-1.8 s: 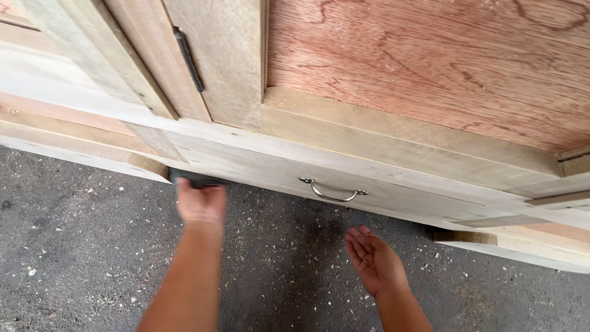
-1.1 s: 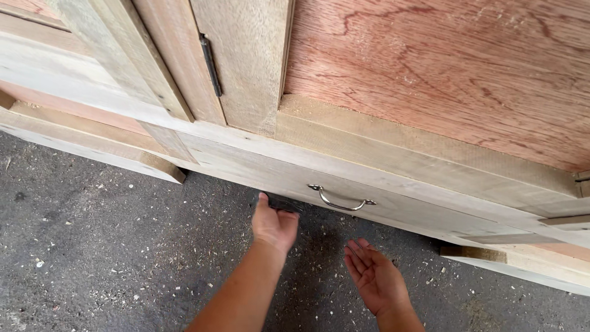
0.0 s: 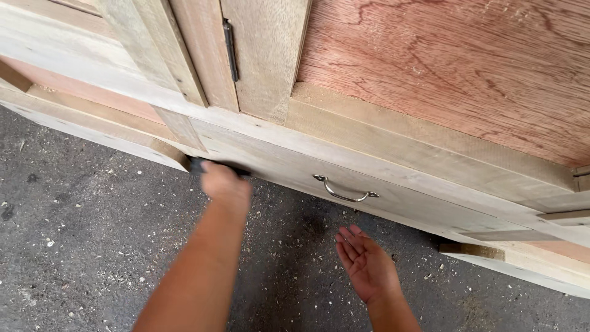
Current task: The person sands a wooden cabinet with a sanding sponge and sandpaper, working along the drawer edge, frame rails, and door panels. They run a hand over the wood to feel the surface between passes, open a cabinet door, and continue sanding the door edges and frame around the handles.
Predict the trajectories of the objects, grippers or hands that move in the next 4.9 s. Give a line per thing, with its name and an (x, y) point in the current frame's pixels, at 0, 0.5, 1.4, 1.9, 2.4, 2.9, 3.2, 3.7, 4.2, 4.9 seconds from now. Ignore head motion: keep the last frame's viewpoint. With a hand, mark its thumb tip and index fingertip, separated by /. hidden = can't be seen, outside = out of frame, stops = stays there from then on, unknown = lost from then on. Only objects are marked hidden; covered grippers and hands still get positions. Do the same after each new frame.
black sandpaper with yellow backing: (218, 166) (240, 171) (238, 172) (203, 158) (205, 109) (208, 105) (227, 157) (234, 154) (245, 127) (314, 134)
left hand: (203, 158)/(220, 152) (220, 166)/(233, 162) (230, 167)/(236, 162) (208, 150)/(215, 150) (213, 117)/(227, 119) (223, 109)/(243, 115) (221, 152)/(230, 143) (234, 148)/(251, 149) (262, 128)/(279, 136) (326, 140)/(332, 153)
right hand: (362, 237)/(351, 228) (353, 235)/(345, 226) (348, 231)/(336, 223) (333, 210)/(322, 204) (343, 210)/(331, 208) (357, 209)/(345, 206) (358, 203)/(346, 201) (364, 194)/(353, 193) (358, 206)/(345, 203) (332, 160)/(312, 158)

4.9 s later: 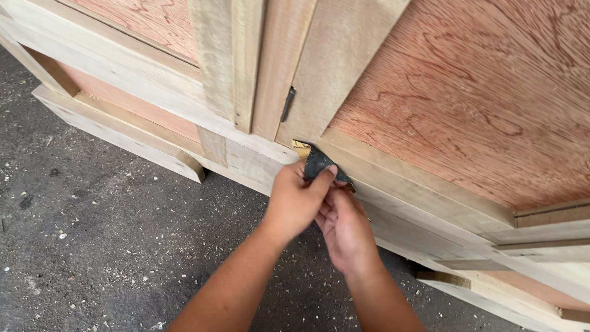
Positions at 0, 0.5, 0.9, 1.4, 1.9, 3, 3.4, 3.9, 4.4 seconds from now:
black sandpaper with yellow backing: (320, 164) (280, 197) (303, 175) (277, 206) (276, 177) (284, 167) (267, 204) (271, 182) (295, 217)
left hand: (331, 171)/(335, 182) (294, 198)/(296, 204) (315, 178)/(298, 190) (283, 207)/(276, 213) (285, 181)/(272, 190) (267, 158)/(275, 165) (258, 191)/(266, 193) (254, 164)/(266, 168) (286, 204)/(294, 204)
right hand: (333, 188)/(314, 185) (300, 201)/(286, 204) (332, 187)/(312, 194) (283, 217)/(274, 218) (300, 188)/(289, 200) (297, 169)/(293, 179) (277, 199)/(270, 198) (285, 177)/(273, 185) (309, 213)/(301, 212)

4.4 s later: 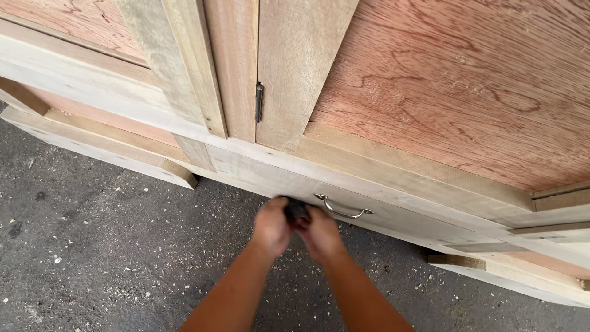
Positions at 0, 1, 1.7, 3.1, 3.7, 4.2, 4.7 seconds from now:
black sandpaper with yellow backing: (296, 211) (386, 238) (345, 221) (338, 198) (286, 178) (459, 239) (303, 190)
left hand: (285, 199)/(294, 198) (373, 227)/(379, 230) (335, 214)/(343, 213) (319, 196)/(323, 203) (271, 172)/(280, 174) (441, 231)/(434, 237) (293, 187)/(280, 201)
right hand: (310, 205)/(302, 205) (397, 240)/(393, 231) (365, 228)/(356, 217) (333, 208)/(327, 197) (279, 196)/(283, 186) (436, 228)/(429, 223) (284, 194)/(279, 194)

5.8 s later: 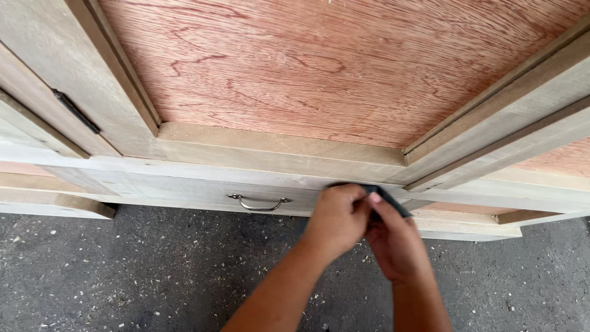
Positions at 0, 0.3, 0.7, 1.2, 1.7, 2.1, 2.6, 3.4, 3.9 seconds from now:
black sandpaper with yellow backing: (376, 198) (228, 181) (300, 179) (198, 177) (193, 158) (183, 152) (325, 173) outside outside
left hand: (364, 201)/(364, 204) (221, 179)/(218, 194) (281, 188)/(276, 194) (198, 173)/(202, 184) (196, 152)/(180, 158) (203, 150)/(172, 135) (302, 172)/(305, 171) outside unknown
right hand: (370, 196)/(357, 192) (201, 205)/(206, 201) (302, 187)/(287, 180) (209, 156)/(197, 173) (243, 178)/(239, 167) (265, 169)/(268, 124) (341, 172)/(327, 130) (512, 13)/outside outside

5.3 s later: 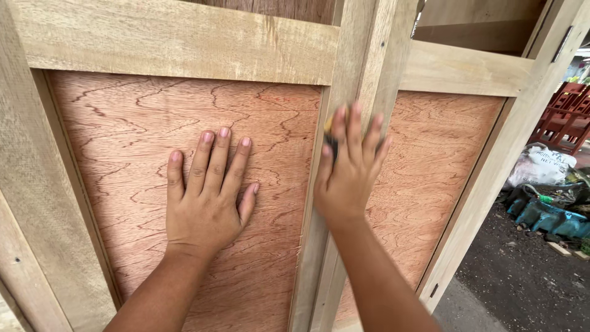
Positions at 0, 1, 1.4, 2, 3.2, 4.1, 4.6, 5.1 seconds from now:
black sandpaper with yellow backing: (333, 135) (357, 102) (330, 234) (335, 217) (336, 220) (349, 111) (331, 144) (350, 209)
left hand: (254, 185)/(245, 140) (255, 186)/(247, 140) (255, 183)/(247, 137) (255, 180)/(250, 134) (252, 180)/(244, 133) (243, 178)/(232, 136) (235, 187)/(229, 165) unknown
right hand: (331, 153)/(340, 120) (345, 123)/(355, 87) (317, 239)/(327, 210) (320, 220)/(331, 187) (322, 230)/(328, 201) (336, 139)/(349, 119) (321, 161)/(329, 130) (339, 202)/(358, 172)

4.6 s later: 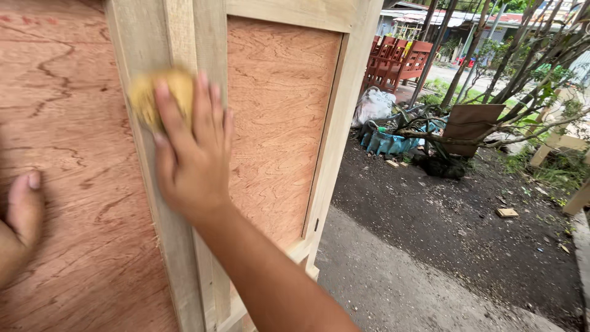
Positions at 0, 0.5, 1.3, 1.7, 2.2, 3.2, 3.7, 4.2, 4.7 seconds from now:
black sandpaper with yellow backing: (161, 95) (211, 171) (197, 177) (191, 127) (210, 329) outside (232, 330) (229, 331) outside
right hand: (155, 120)/(153, 75) (195, 166)/(212, 127) (186, 191)/(179, 158) (179, 157)/(179, 118) (197, 331)/(197, 309) outside/(241, 320) (230, 322)/(212, 315) (237, 312)/(233, 305) (240, 311)/(228, 304)

